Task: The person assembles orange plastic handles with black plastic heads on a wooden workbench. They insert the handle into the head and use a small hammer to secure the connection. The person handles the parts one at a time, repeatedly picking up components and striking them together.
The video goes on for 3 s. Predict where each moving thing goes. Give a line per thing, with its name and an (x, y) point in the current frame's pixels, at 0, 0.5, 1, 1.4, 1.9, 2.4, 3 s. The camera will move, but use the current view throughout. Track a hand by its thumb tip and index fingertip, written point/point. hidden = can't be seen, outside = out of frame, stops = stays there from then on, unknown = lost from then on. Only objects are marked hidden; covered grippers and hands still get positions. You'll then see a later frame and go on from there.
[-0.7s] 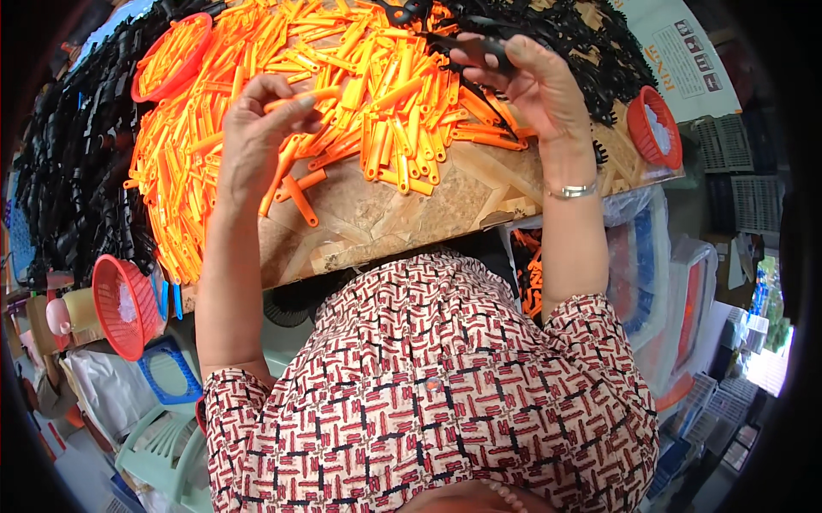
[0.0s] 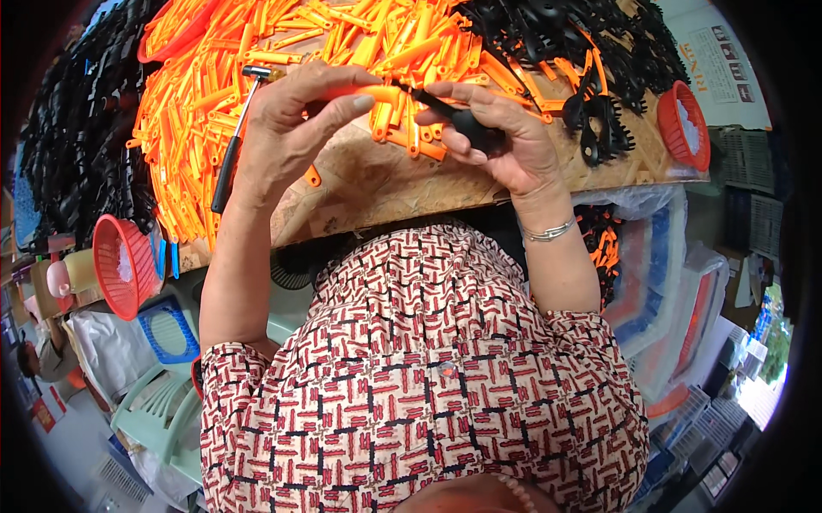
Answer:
orange plastic handle: (360, 95) (373, 117) (371, 127) (398, 128) (596, 66) (583, 53) (583, 53)
black plastic utensil head: (462, 123) (460, 147) (450, 153) (485, 143) (592, 116) hidden hidden
left hand: (364, 101)/(368, 75) (372, 129)/(377, 104) (375, 133)/(375, 113) (404, 141)/(408, 102) (288, 66)/(291, 51) (338, 70)/(327, 60) (315, 59)/(310, 50)
right hand: (483, 109)/(436, 88) (457, 130)/(420, 119) (446, 154)/(420, 135) (471, 147)/(455, 124) (598, 104)/(601, 84) (582, 80)/(586, 65) outside

